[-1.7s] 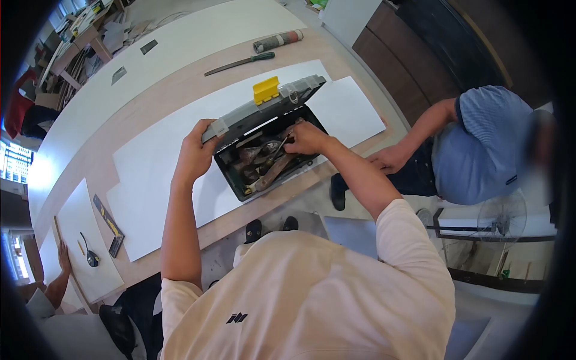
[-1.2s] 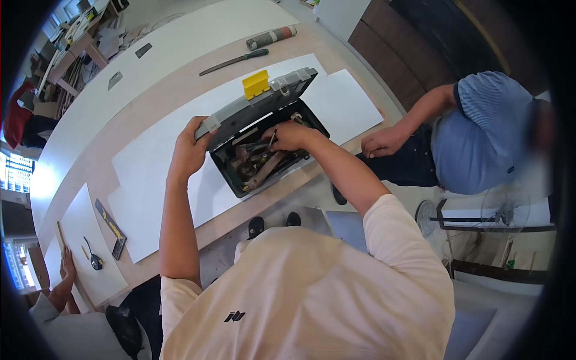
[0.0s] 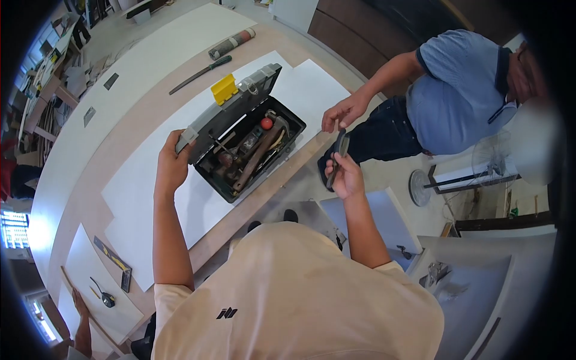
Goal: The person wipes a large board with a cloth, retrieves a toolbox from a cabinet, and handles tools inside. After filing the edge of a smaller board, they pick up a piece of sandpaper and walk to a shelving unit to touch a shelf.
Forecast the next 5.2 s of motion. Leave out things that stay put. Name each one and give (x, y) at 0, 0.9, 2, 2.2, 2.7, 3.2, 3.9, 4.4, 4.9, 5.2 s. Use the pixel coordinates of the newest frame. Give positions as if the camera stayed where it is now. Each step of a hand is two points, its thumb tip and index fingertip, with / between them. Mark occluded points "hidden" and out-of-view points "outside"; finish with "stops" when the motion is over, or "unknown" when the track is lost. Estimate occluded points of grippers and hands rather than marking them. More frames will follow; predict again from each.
gray toolbox with yellow handle: (241, 137) (236, 141) (236, 143) (237, 140) (241, 140) (249, 142) (259, 146) (267, 143) (274, 141) (267, 143)
slim dark hand tool: (338, 158) (360, 136) hidden hidden hidden hidden hidden hidden hidden hidden
left hand: (191, 141)/(188, 134) (190, 141)/(186, 135) (189, 139)/(185, 135) (189, 139)/(185, 134) (193, 142)/(189, 136) (203, 160)/(198, 143) (245, 203)/(232, 167) (274, 173)/(279, 155) (275, 165)/(281, 158) (281, 176)/(283, 165)
right hand: (338, 154)/(339, 152) (307, 174)/(304, 164) (252, 130)/(254, 134) (258, 129)/(272, 124) (266, 127)/(259, 124) (298, 98)/(296, 98) (296, 145)/(291, 153) (292, 153)/(292, 145) (282, 155)/(285, 150) (288, 159)/(287, 160)

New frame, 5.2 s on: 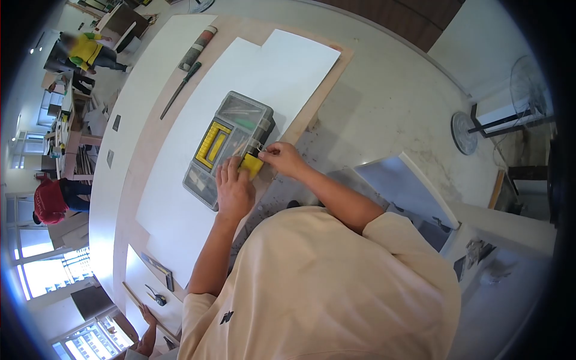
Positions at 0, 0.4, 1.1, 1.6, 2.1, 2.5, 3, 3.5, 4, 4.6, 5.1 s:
gray toolbox with yellow handle: (229, 149) (230, 142) (226, 148) (242, 179) (325, 256) (401, 255) (403, 236) (405, 237) (402, 243) stops
white cabinet door: (403, 189) (403, 189) (403, 189) (403, 189) (403, 189) (403, 189) (403, 189) (403, 189) (403, 189) (403, 189) (413, 227)
left hand: (247, 181)/(246, 170) (250, 162)/(223, 134) (220, 153)/(203, 140) (219, 150)/(218, 150) (275, 206)/(268, 203) (379, 240)/(373, 234) (403, 239)/(400, 234) (407, 243)/(405, 236) (398, 248)/(397, 244) (369, 164)/(370, 159) (372, 207)/(373, 213)
right hand: (261, 156)/(266, 154) (270, 147)/(277, 140) (333, 156)/(335, 155) (371, 254)/(371, 252) (429, 320)/(429, 317) (426, 310)/(427, 309) (425, 311)/(428, 309) (425, 310)/(427, 311) (425, 309)/(428, 309) (425, 313)/(427, 311) (426, 304)/(429, 302)

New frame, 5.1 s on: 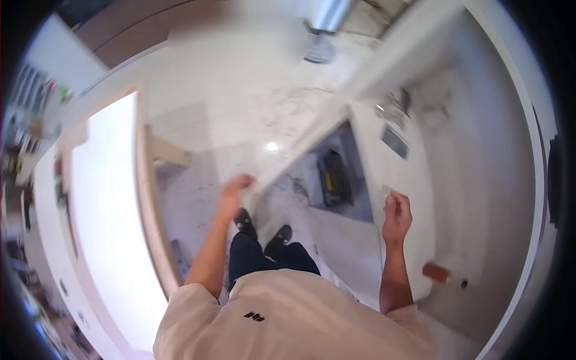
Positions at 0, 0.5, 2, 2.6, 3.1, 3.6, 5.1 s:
white cabinet door: (295, 155) (311, 161) (324, 208) stops
long metal file with dark handle: (70, 225) (70, 225) (70, 225) (69, 227) (87, 160) (122, 154) (120, 142)
gray and red sandpaper roll: (61, 184) (61, 184) (61, 184) (61, 184) (61, 184) (59, 184) (99, 148)
left hand: (240, 179)/(251, 181) (156, 214)/(157, 207) (100, 122)/(99, 128) (116, 95)/(119, 99) (81, 135)/(85, 144) (120, 126)/(124, 131) (35, 161)/(33, 167)
right hand: (390, 200)/(392, 195) (298, 203)/(309, 196) (72, 118)/(70, 121) (65, 201)/(63, 203) (86, 116)/(84, 127) (55, 163)/(49, 170) (37, 133)/(38, 131)

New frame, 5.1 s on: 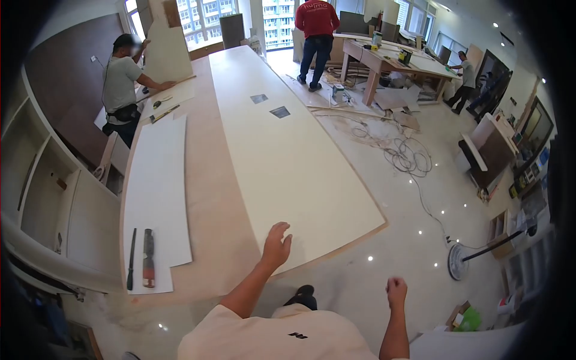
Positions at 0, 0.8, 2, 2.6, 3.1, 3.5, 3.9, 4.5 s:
left hand: (290, 235)/(289, 224) (394, 193)/(389, 189) (408, 113)/(402, 112) (381, 94)/(378, 94) (317, 87)/(314, 85) (303, 102)/(300, 103) (283, 106)/(276, 108) unknown
right hand: (391, 278)/(389, 281) (453, 261)/(452, 265) (434, 175)/(433, 176) (387, 106)/(385, 106) (400, 141)/(400, 142) (366, 102)/(367, 104) (351, 96)/(352, 98) unknown

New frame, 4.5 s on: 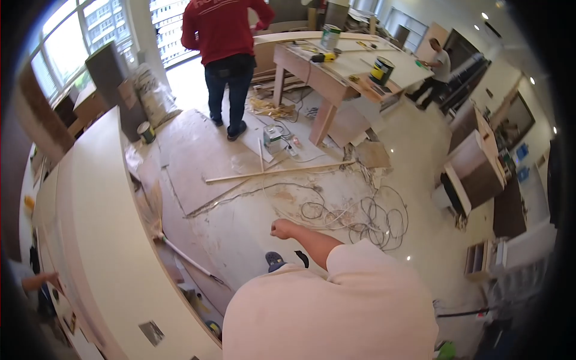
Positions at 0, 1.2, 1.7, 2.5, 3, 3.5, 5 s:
stained shiny metal scraper plate: (151, 333) (151, 333) (151, 333) (151, 333) (149, 331) (151, 327) (208, 271)

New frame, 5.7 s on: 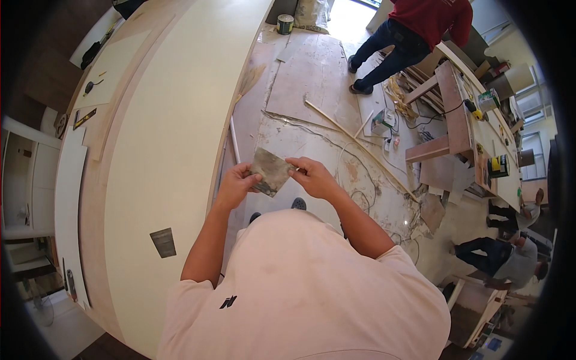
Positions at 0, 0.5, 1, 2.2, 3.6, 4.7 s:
stained shiny metal scraper plate: (270, 172) (267, 170) (267, 169) (273, 166) (265, 159) (163, 187)
left hand: (261, 175)/(262, 170) (256, 172)/(257, 164) (256, 171)/(258, 166) (264, 174)/(257, 159) (257, 169)/(250, 159) (145, 207)/(134, 206)
right hand: (292, 172)/(288, 161) (298, 171)/(294, 161) (298, 168)/(295, 160) (296, 157)/(288, 155) (293, 173)/(290, 174) (322, 206)/(325, 207)

